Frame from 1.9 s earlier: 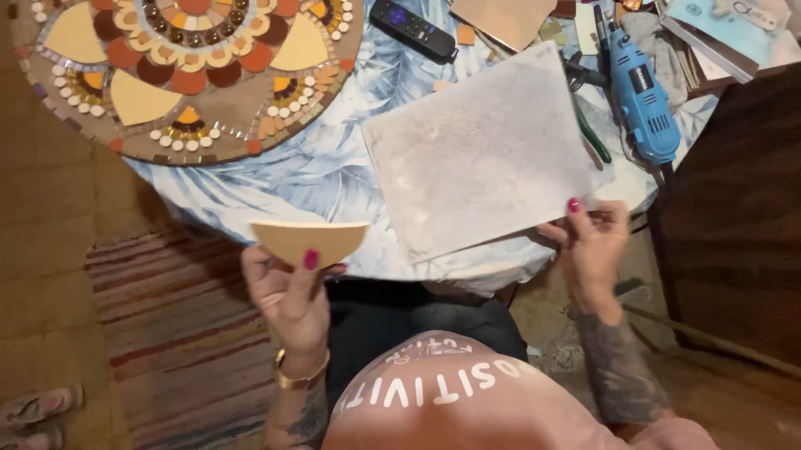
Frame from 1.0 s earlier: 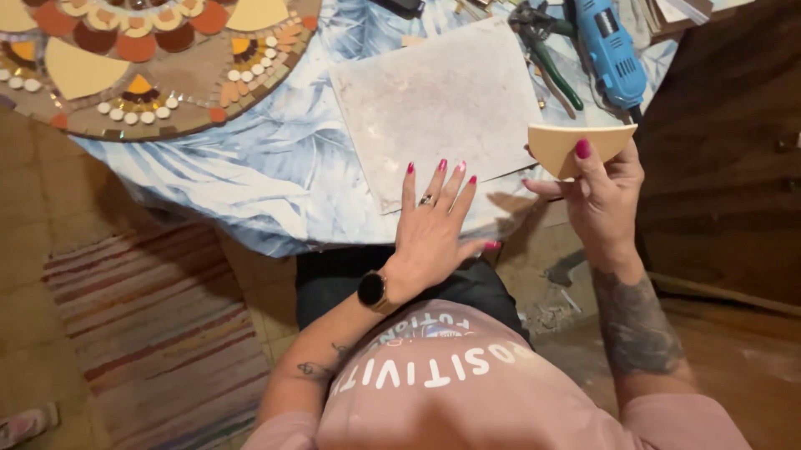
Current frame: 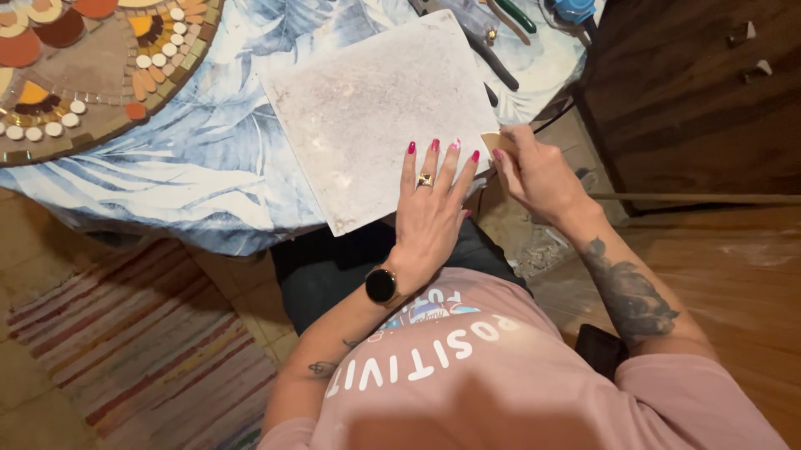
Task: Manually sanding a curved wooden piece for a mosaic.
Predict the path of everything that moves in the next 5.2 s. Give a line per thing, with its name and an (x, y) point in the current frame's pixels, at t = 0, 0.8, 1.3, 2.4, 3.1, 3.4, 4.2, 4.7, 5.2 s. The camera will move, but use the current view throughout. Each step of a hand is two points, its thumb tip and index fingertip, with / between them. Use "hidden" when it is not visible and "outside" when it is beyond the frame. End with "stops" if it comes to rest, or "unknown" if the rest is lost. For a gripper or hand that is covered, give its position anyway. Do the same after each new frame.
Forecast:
yellow curved petal-shaped piece: (492, 143) (496, 143) (499, 150) (504, 151) (507, 150) (506, 147) (551, 180) (511, 146) (507, 145)
left hand: (465, 211)/(474, 154) (459, 197)/(481, 154) stops
right hand: (501, 157)/(506, 133) (502, 161)/(494, 138) (509, 169)/(500, 145) (512, 166)/(505, 144) (513, 164)/(505, 142) (510, 159)/(505, 136) (540, 167)/(538, 142) (521, 161)/(514, 142) (519, 161)/(510, 143)

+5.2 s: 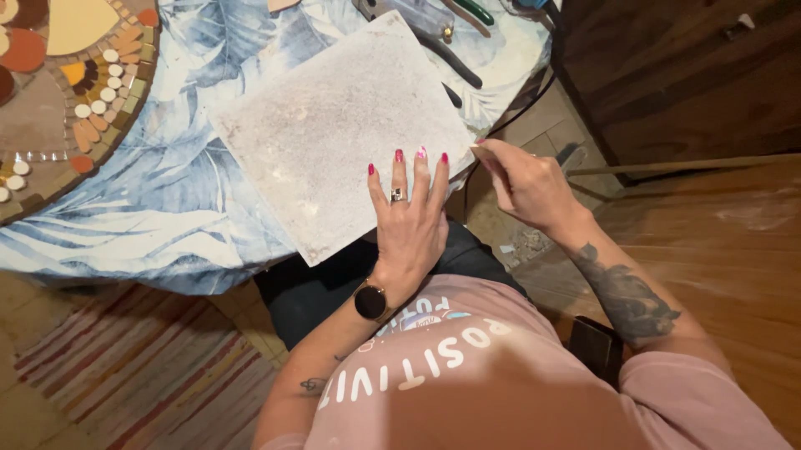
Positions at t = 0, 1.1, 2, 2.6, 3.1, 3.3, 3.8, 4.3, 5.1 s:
yellow curved petal-shaped piece: (477, 146) (472, 144) (466, 158) (314, 131) (292, 146) (291, 145) (349, 158) (382, 157) (348, 157)
left hand: (434, 208)/(446, 156) (438, 207)/(459, 157) (434, 195)/(390, 122) (313, 188)/(300, 183) (347, 256)/(339, 227) (341, 233)/(341, 218) (352, 228)/(339, 210) (345, 221)/(338, 208) (353, 224)/(345, 210)
right hand: (491, 162)/(479, 144) (480, 159)/(470, 134) (461, 157)/(460, 114) (337, 136)/(327, 93) (300, 157)/(269, 112) (302, 159)/(280, 113) (363, 177)/(339, 132) (387, 175)/(375, 129) (362, 175)/(342, 136)

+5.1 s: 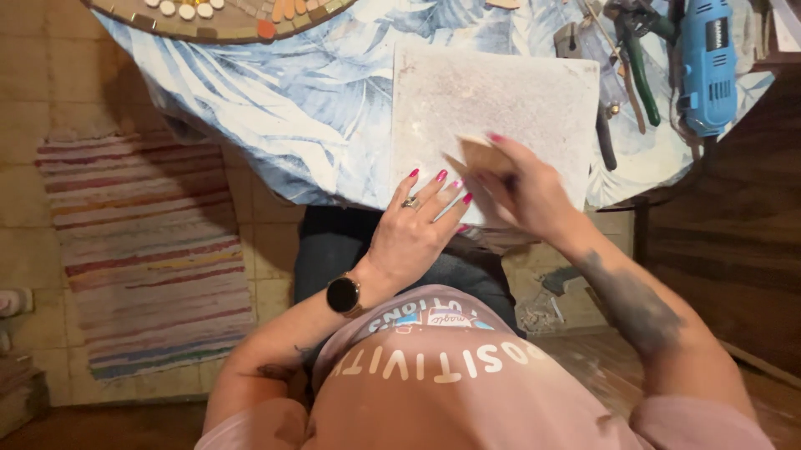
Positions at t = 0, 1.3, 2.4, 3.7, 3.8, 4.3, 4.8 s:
yellow curved petal-shaped piece: (484, 157) (467, 142) (529, 195) (562, 185) (566, 168) (555, 167) (552, 168)
left hand: (464, 216)/(469, 200) (468, 236)/(472, 202) (467, 234)/(471, 199) (464, 236)/(470, 203) (462, 236)/(470, 203) stops
right hand: (484, 179)/(494, 138) (475, 162)/(479, 112) (527, 213)/(539, 173) (559, 197)/(575, 153) (556, 186)/(594, 128) (546, 187)/(578, 129) (543, 185)/(574, 130)

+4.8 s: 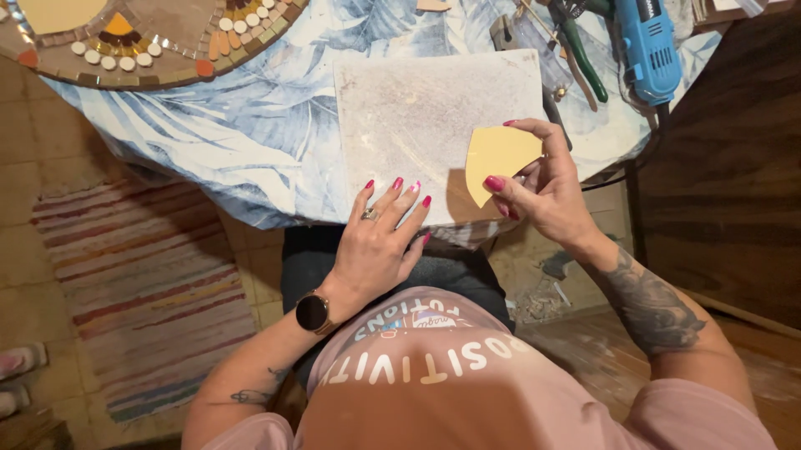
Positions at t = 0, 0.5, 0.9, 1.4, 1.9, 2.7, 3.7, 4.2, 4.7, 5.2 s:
yellow curved petal-shaped piece: (499, 159) (419, 117) (489, 184) (420, 129) (379, 83) (412, 126) (538, 161) (517, 160) (406, 107) (482, 167)
right hand: (494, 177)/(514, 119) (421, 136)/(422, 90) (499, 198)/(488, 158) (418, 152)/(413, 99) (388, 104)/(375, 50) (411, 147)/(406, 95) (534, 174)/(557, 121) (512, 177)/(534, 118) (410, 124)/(399, 83) (499, 187)/(498, 103)

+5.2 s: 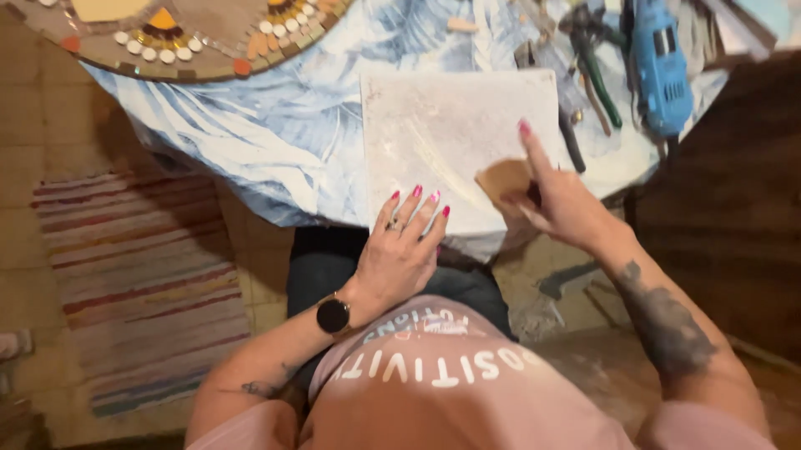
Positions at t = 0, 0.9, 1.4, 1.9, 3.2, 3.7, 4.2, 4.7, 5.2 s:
yellow curved petal-shaped piece: (504, 183) (442, 146) (502, 201) (443, 152) (452, 177) (420, 138) (472, 187) (505, 205) (476, 186)
pale gray sandpaper sheet: (462, 153) (465, 158) (461, 153) (465, 158) (464, 161) (466, 167) (476, 165) stops
left hand: (435, 244)/(447, 211) (434, 245)/(450, 213) (434, 245)/(446, 211) (434, 246)/(449, 213) (432, 246)/(438, 217) (429, 253)/(444, 225) (439, 265)/(453, 222) stops
right hand: (518, 203)/(525, 123) (446, 166)/(446, 120) (518, 221)/(509, 176) (457, 172)/(440, 117) (448, 199)/(448, 191) (422, 162)/(404, 122) (477, 207)/(469, 163) (529, 231)/(508, 191) (472, 207)/(473, 193)

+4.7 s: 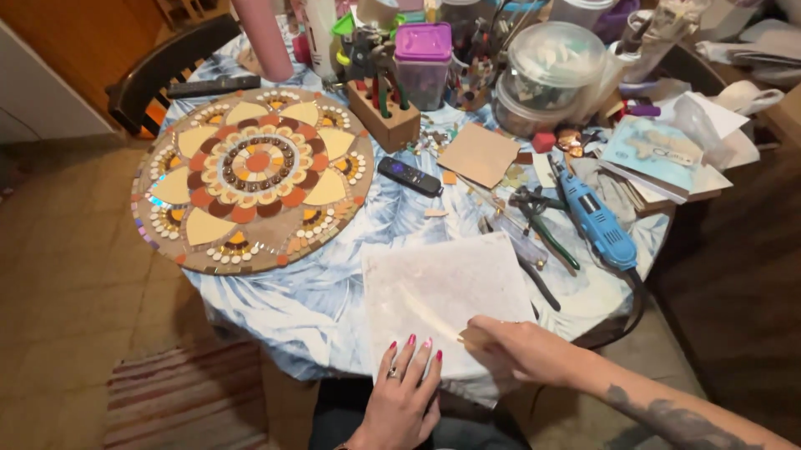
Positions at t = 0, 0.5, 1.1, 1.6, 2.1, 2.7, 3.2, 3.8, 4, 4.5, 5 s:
yellow curved petal-shaped piece: (476, 337) (442, 321) (422, 301) (395, 272) (451, 314) (450, 326) (479, 316) (470, 318) (445, 313) (484, 321) (435, 316)
left hand: (435, 400)/(439, 356) (433, 400)/(440, 360) (431, 402)/(438, 358) (432, 395)/(435, 353) (434, 399)/(437, 357) (434, 357)/(433, 353) (432, 353)/(432, 349) (429, 365)/(432, 351) (428, 360)/(431, 354) (435, 383)/(435, 354) (430, 374)/(431, 357)
right hand: (501, 358)/(475, 325) (441, 338)/(442, 327) (417, 315)/(422, 316) (399, 290)/(390, 259) (464, 328)/(445, 297) (454, 342)/(449, 332) (492, 331)/(474, 303) (485, 333)/(465, 304) (457, 330)/(441, 302) (501, 333)/(479, 309) (438, 330)/(438, 320)

